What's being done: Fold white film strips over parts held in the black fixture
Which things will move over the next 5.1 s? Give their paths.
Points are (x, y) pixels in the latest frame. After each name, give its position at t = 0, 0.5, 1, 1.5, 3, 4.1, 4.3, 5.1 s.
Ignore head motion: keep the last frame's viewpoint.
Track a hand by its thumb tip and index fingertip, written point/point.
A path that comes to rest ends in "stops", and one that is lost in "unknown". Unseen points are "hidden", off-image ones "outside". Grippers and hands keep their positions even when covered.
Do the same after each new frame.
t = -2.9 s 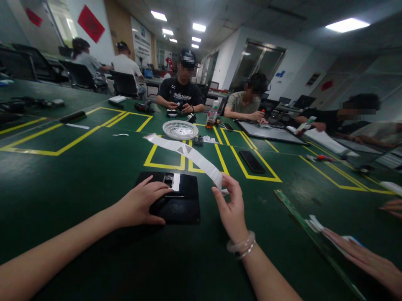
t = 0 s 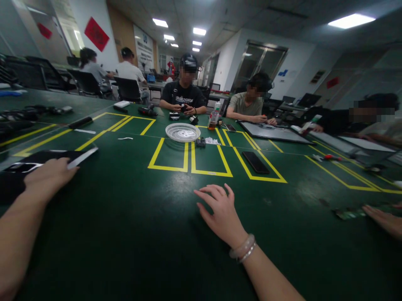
black glossy plastic base plate: (33, 173) (33, 173) (63, 166) (84, 161) (171, 199) (115, 156) (52, 164) (30, 170)
white flat film strip: (63, 168) (158, 201) (222, 159) (240, 173) (151, 213) (109, 165) (63, 163) hidden
left hand: (84, 168)/(83, 172) (154, 203)/(169, 196) unknown
right hand: (202, 204)/(194, 193) (189, 221)/(183, 200) (234, 177)/(230, 178) (236, 189)/(233, 182) (191, 223)/(183, 213) (195, 215)/(186, 204) (195, 216)/(188, 208) (195, 217)/(188, 209)

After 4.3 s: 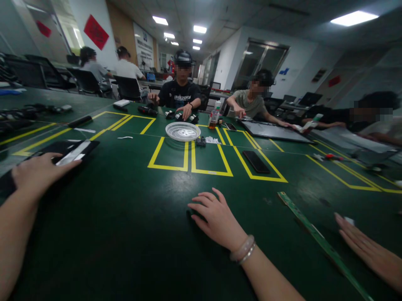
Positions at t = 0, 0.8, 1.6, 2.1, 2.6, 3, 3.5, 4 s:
black glossy plastic base plate: (50, 163) (27, 170) (27, 170) (38, 169) (44, 168) (157, 183) (173, 199) (169, 196)
white flat film strip: (63, 162) hidden (163, 213) (239, 164) (252, 182) (253, 182) (243, 165) (146, 210)
right hand: (195, 216)/(188, 207) (195, 217)/(188, 209) (187, 226)/(181, 205) (240, 174)/(237, 174) (247, 185)/(241, 184) (245, 185)/(243, 185) (235, 177)/(232, 171) (194, 210)/(187, 206)

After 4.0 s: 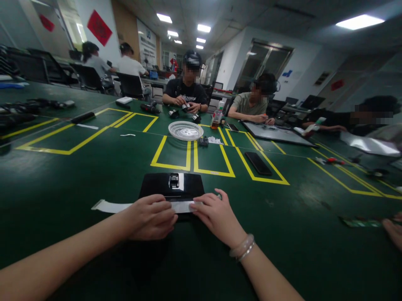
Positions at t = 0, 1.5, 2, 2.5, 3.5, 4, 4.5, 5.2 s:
black glossy plastic base plate: (173, 195) (123, 151) (93, 156) (36, 165) (36, 165) (87, 161) (118, 158) (181, 201)
white flat film strip: (150, 208) (115, 165) hidden hidden (168, 180) (235, 168) (238, 176) (234, 163)
left hand: (171, 224)/(176, 222) (128, 166)/(120, 149) unknown
right hand: (197, 210)/(190, 206) (198, 210)/(192, 197) (199, 211)/(203, 215) (198, 213)/(201, 215) (206, 199)/(203, 185) (235, 182)/(233, 181) (236, 185)/(234, 182) (230, 180)/(230, 171)

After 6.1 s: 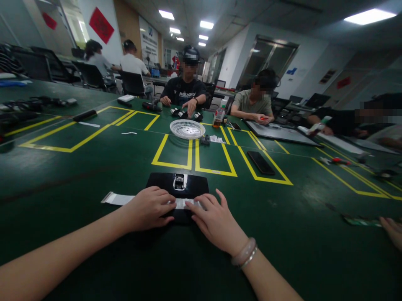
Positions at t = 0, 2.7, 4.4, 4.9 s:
white flat film strip: (154, 201) (82, 162) (233, 173) (231, 174)
left hand: (170, 216)/(177, 207) (103, 159)/(103, 148) unknown
right hand: (196, 216)/(187, 205) (202, 209)/(195, 193) (234, 182)/(231, 180) (235, 179)/(232, 174)

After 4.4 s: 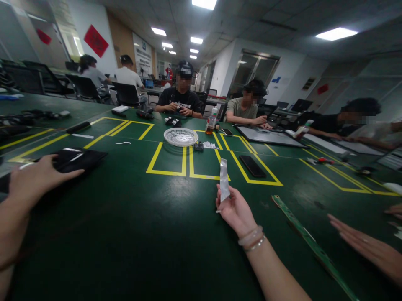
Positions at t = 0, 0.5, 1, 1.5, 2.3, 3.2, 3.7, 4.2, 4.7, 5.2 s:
black glossy plastic base plate: hidden (174, 204) (175, 206) (175, 206) (175, 206) (108, 193) (26, 177) (26, 177) (26, 177) (69, 166)
white flat film strip: (224, 177) (222, 178) (205, 151) (153, 216) (154, 216) hidden hidden (98, 170) (161, 199) (211, 165)
right hand: (225, 186)/(223, 184) (225, 183)/(223, 178) (206, 199)/(199, 189) (195, 220)/(185, 217) (197, 210)/(188, 202) (200, 211)/(197, 211) (202, 209)/(200, 211) (199, 211)/(192, 204) (193, 215)/(190, 207) (222, 183)/(219, 181)

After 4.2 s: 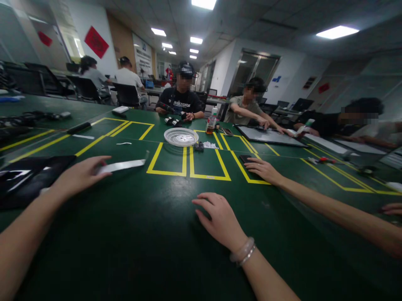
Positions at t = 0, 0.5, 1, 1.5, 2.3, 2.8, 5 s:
black glossy plastic base plate: (26, 180) (26, 180) (70, 167) (91, 161) (176, 206) (174, 204) (174, 204)
white flat film strip: (99, 171) (161, 199) (212, 166) (226, 178) (222, 172) (157, 215) (53, 177)
left hand: (108, 172)/(107, 162) (143, 198)/(152, 179) unknown
right hand: (200, 212)/(193, 204) (194, 216)/(191, 207) (222, 183)/(220, 182) (227, 184)/(222, 184) (222, 185)/(222, 175) (204, 216)/(191, 215) (200, 214)/(196, 210)

